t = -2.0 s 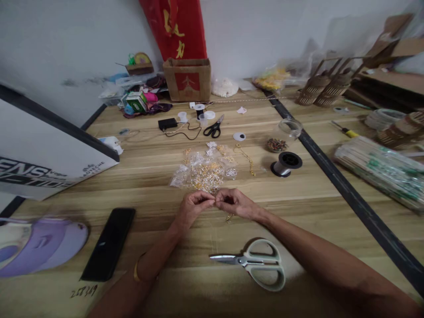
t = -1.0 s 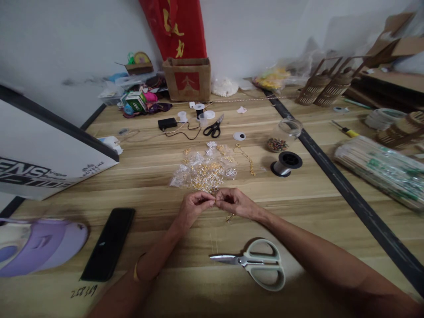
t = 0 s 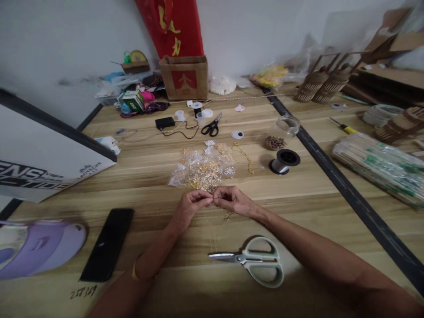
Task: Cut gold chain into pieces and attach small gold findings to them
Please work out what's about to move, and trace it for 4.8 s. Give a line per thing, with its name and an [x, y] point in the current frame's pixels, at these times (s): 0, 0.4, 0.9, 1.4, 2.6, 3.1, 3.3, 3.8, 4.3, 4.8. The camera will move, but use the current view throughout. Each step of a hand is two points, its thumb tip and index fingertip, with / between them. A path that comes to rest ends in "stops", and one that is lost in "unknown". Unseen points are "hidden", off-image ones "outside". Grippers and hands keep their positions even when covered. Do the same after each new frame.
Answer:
left hand: [213, 201]/[212, 199] [214, 202]/[212, 199] [214, 198]/[213, 201] [213, 198]/[212, 201] [205, 194]/[204, 195] [203, 192]/[203, 194] [200, 189]/[200, 192] [196, 186]/[196, 188] [196, 191]/[196, 195] [204, 197]/[203, 201]
right hand: [213, 202]/[217, 205] [213, 202]/[218, 204] [213, 202]/[218, 204] [213, 202]/[217, 204] [212, 205]/[211, 204] [212, 206]/[213, 210] [213, 208]/[215, 211] [214, 208]/[217, 211] [221, 184]/[218, 192] [216, 192]/[214, 191]

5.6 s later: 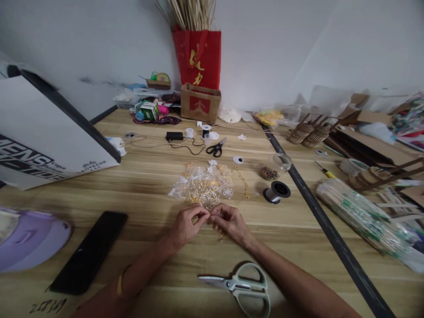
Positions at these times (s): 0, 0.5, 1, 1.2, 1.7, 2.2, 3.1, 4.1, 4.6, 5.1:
left hand: [207, 214]/[209, 218] [207, 214]/[208, 219] [207, 214]/[207, 219] [207, 214]/[208, 218] [208, 214]/[208, 218] [201, 203]/[202, 206] [202, 207]/[201, 213] [201, 208]/[198, 213] [200, 205]/[199, 209] [202, 208]/[200, 213]
right hand: [210, 218]/[212, 218] [213, 217]/[212, 221] [213, 217]/[211, 219] [213, 218]/[211, 219] [214, 216]/[212, 219] [220, 206]/[221, 211] stops

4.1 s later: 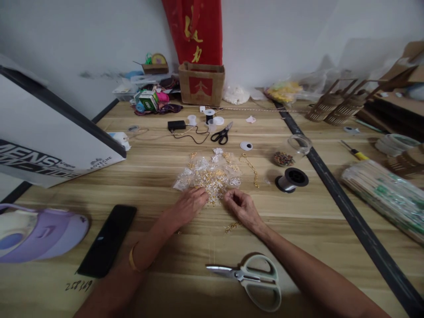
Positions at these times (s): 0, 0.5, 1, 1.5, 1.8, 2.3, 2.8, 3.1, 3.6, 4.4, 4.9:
left hand: [206, 200]/[204, 205] [205, 198]/[205, 202] [208, 200]/[205, 205] [206, 193]/[206, 195] [207, 195]/[205, 195] [209, 197]/[210, 193] [214, 196]/[213, 193] [214, 199]/[214, 196] [216, 203]/[216, 200] [219, 208]/[218, 204] [219, 208]/[219, 205]
right hand: [225, 198]/[226, 203] [225, 198]/[226, 201] [225, 198]/[226, 202] [225, 198]/[226, 202] [225, 199]/[227, 202] [226, 198]/[227, 202] [225, 198]/[226, 202] [226, 199]/[226, 202] [223, 209]/[222, 210] stops

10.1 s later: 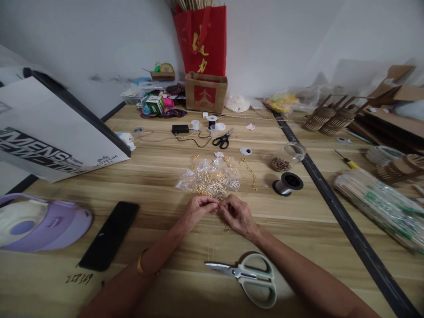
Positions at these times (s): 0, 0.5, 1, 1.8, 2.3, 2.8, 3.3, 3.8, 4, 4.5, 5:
left hand: [220, 206]/[220, 205] [219, 206]/[218, 204] [218, 208]/[222, 209] [245, 203]/[247, 205] [254, 204]/[254, 208] [255, 200]/[253, 204] [219, 196]/[216, 195] [219, 210]/[213, 208] [217, 211]/[213, 209] stops
right hand: [222, 208]/[222, 209] [222, 208]/[222, 209] [234, 191]/[235, 195] [212, 236]/[215, 237] [213, 231]/[214, 230] [213, 231]/[214, 231] [219, 221]/[218, 222] [221, 212]/[221, 215] stops

